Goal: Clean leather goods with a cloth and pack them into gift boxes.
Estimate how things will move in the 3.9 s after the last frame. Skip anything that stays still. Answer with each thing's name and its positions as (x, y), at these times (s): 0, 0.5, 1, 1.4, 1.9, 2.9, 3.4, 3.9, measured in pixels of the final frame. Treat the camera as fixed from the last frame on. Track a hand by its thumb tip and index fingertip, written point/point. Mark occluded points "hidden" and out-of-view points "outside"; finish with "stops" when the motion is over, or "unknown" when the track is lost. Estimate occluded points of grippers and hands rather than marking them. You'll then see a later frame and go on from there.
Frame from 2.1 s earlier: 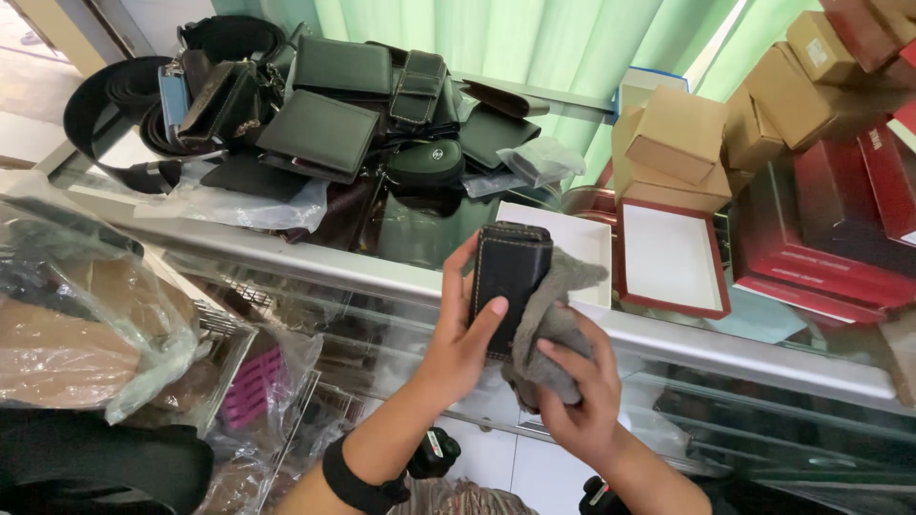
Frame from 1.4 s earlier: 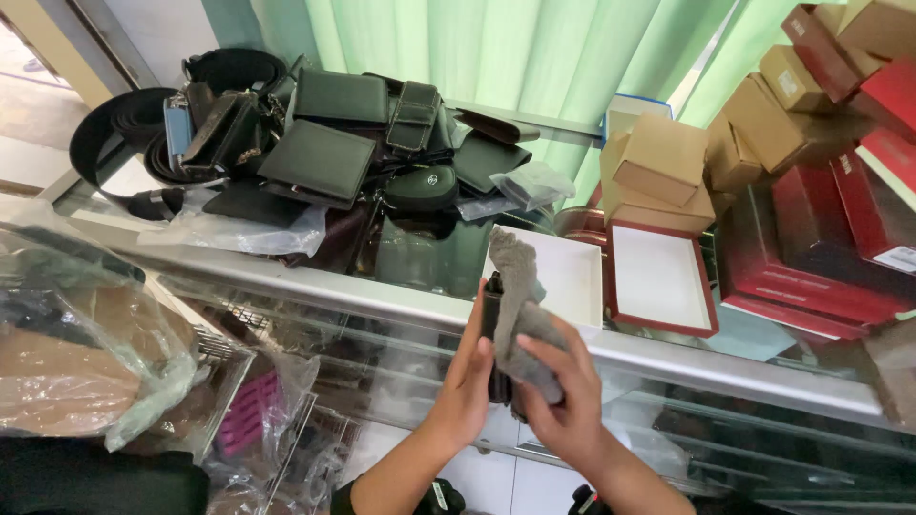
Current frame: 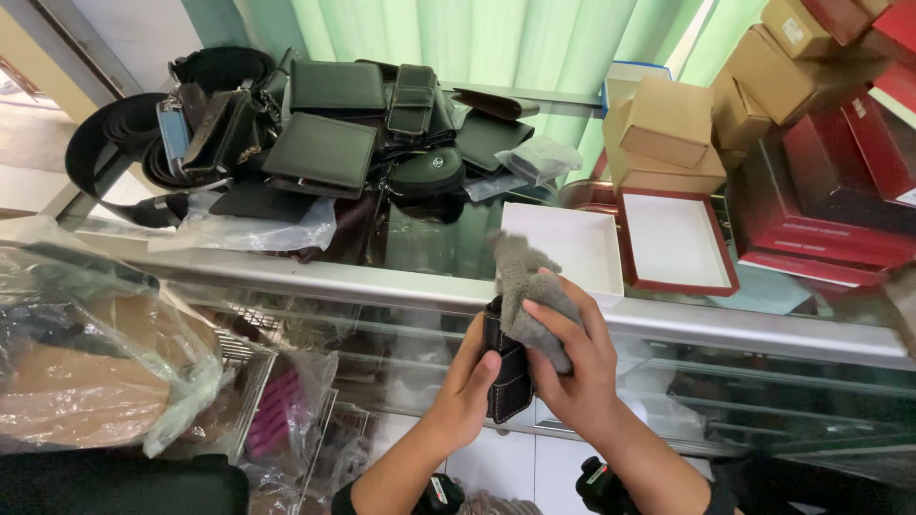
black stitched leather case: (507, 365) (483, 339) (528, 337) (498, 286) (540, 330) (531, 328) (492, 291) (492, 330)
grey cleaning cloth: (531, 298) (528, 313) (577, 276) (549, 310) (584, 278) (564, 266) (530, 316) (517, 289)
left hand: (493, 351)/(506, 308) (482, 343)/(490, 307) (521, 331)/(505, 281) (493, 289)/(469, 245) (535, 324)/(521, 281) (522, 318)/(527, 287) (471, 294)/(479, 264) (481, 315)/(479, 285)
right hand: (534, 341)/(532, 303) (534, 358)/(535, 316) (567, 321)/(576, 283) (546, 374)/(544, 343) (584, 317)/(594, 280) (566, 324)/(565, 283) (540, 387)/(522, 360) (522, 352)/(514, 318)

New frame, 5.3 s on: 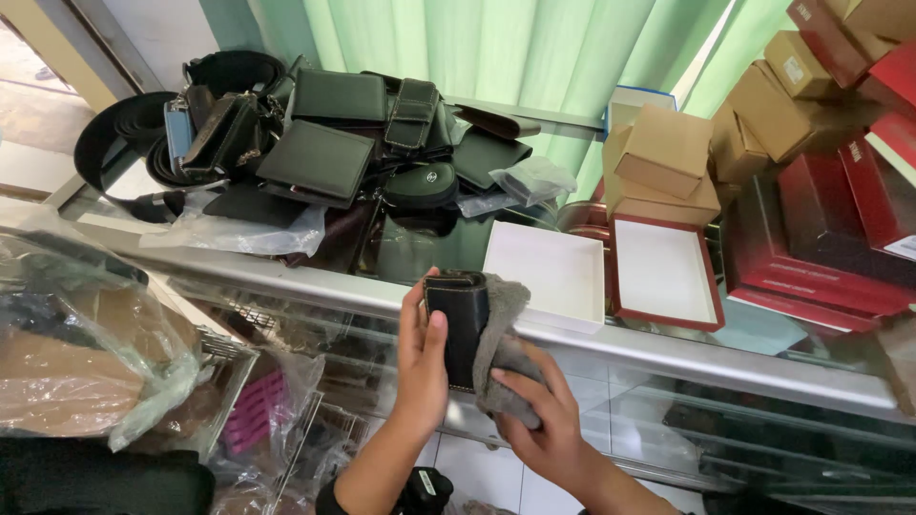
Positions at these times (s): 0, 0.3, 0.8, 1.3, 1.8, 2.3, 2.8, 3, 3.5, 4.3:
black stitched leather case: (459, 326) (478, 360) (455, 329) (483, 370) (454, 314) (451, 370) (405, 351) (406, 381) (382, 351) (463, 348)
grey cleaning cloth: (502, 343) (505, 315) (492, 355) (515, 326) (497, 317) (486, 301) (457, 374) (451, 327) (368, 213) (398, 247)
left hand: (436, 312)/(433, 274) (460, 332)/(469, 296) (432, 320)/(437, 291) (474, 353)/(476, 313) (446, 341)/(450, 289) (433, 366)/(449, 323) (389, 343)/(407, 310) (397, 361)/(418, 327) (368, 334)/(376, 316) (446, 355)/(428, 305)
right hand: (505, 405)/(502, 369) (509, 368)/(509, 332) (494, 422)/(481, 396) (514, 369)/(514, 333) (490, 397)/(477, 362) (477, 358)/(470, 321) (452, 434)/(437, 409) (438, 383)/(428, 344) (384, 249)/(360, 197) (481, 358)/(488, 306)

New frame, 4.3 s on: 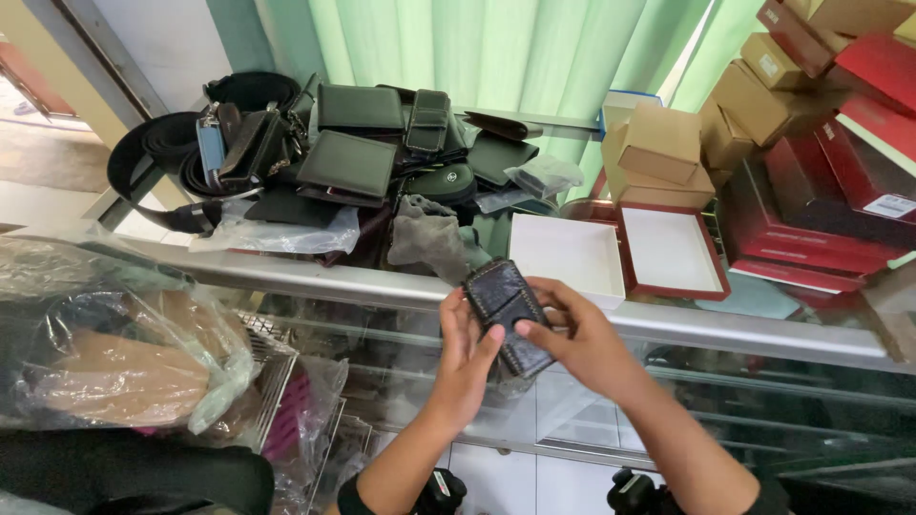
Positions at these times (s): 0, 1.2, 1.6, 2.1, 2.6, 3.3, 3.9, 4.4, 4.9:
black stitched leather case: (510, 318) (556, 244) (564, 245) (564, 245) (564, 245) hidden hidden hidden hidden
red gift box lid: (670, 250) (670, 250) (668, 243) (720, 218) (602, 252) (581, 243) (576, 245) stops
left hand: (492, 326)/(466, 285) (530, 311)/(528, 276) (530, 317)/(530, 278) (529, 318)/(529, 278) (540, 298)/(515, 251) (545, 290)/(528, 243) (539, 284)/(523, 251) (543, 287)/(531, 233) (545, 287)/(532, 240)
right hand: (522, 329)/(524, 282) (574, 245)/(569, 222) (646, 296)/(646, 278) (760, 230)/(778, 203) (650, 216)/(639, 207) (622, 211)/(615, 212) (609, 216)/(602, 218) stops

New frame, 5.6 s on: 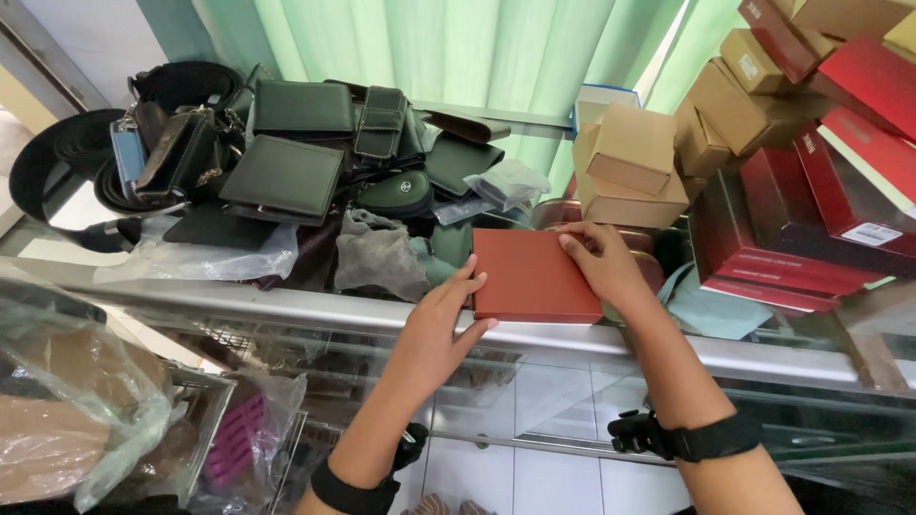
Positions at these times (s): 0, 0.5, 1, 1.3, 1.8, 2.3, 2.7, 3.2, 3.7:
white gift box base: (538, 326) hidden hidden hidden hidden (791, 496) outside outside hidden
red gift box lid: (535, 275) (534, 274) (530, 277) (530, 277) (582, 323) (850, 426) outside outside outside
left hand: (494, 323)/(481, 275) (513, 337)/(475, 267) (524, 337)/(455, 261) (522, 335)/(462, 260) (551, 385)/(507, 263) (605, 419)/(604, 305) (719, 430)/(738, 377) (812, 440)/(820, 394) (822, 438)/(827, 392)
right hand: (564, 241)/(565, 232) (591, 235)/(587, 234) (563, 289)/(591, 254) (583, 285)/(583, 261) (651, 356)/(657, 295) outside outside outside outside

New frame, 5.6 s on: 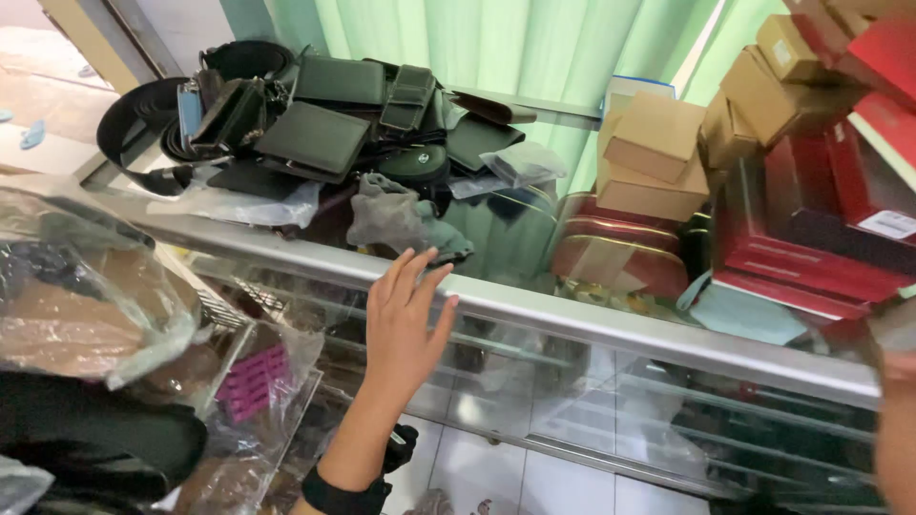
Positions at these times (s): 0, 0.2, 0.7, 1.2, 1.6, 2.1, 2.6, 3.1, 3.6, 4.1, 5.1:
small brown cardboard box: (654, 136) (654, 136) (654, 136) (692, 142) (680, 150) (583, 248) (552, 253) (552, 258) (550, 265) (556, 248) (560, 243)
left hand: (453, 299)/(445, 267) (458, 293)/(457, 259) (447, 271)/(436, 252) (444, 271)/(433, 252) (442, 271)/(431, 251) (541, 335)/(527, 278) (528, 304)/(504, 261) (511, 294)/(498, 246) (507, 293)/(494, 245) (502, 291)/(498, 266) (506, 301)/(500, 275)
right hand: (852, 388)/(858, 375) (684, 305)/(701, 263) (678, 198)/(741, 153) (687, 180)/(747, 132) (688, 183)/(707, 160) (584, 293)/(598, 264) (567, 290)/(558, 262) (557, 300)/(548, 247) (559, 265)/(551, 237) (584, 192)/(586, 203) (603, 207)/(596, 158)

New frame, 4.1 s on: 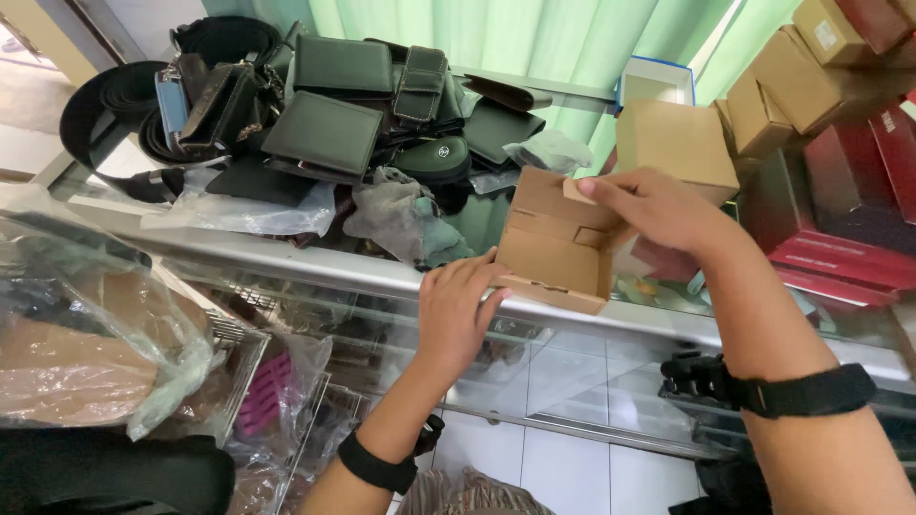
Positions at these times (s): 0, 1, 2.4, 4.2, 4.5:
black oval zip key pouch: (431, 157) (431, 157) (431, 157) hidden (523, 170)
left hand: (509, 292)/(503, 267) (514, 302)/(506, 276) (470, 246)/(444, 212) unknown
right hand: (588, 188)/(589, 198) (607, 203)/(598, 153) (618, 339)/(624, 310) (637, 241)/(644, 239) (624, 258)/(615, 206)

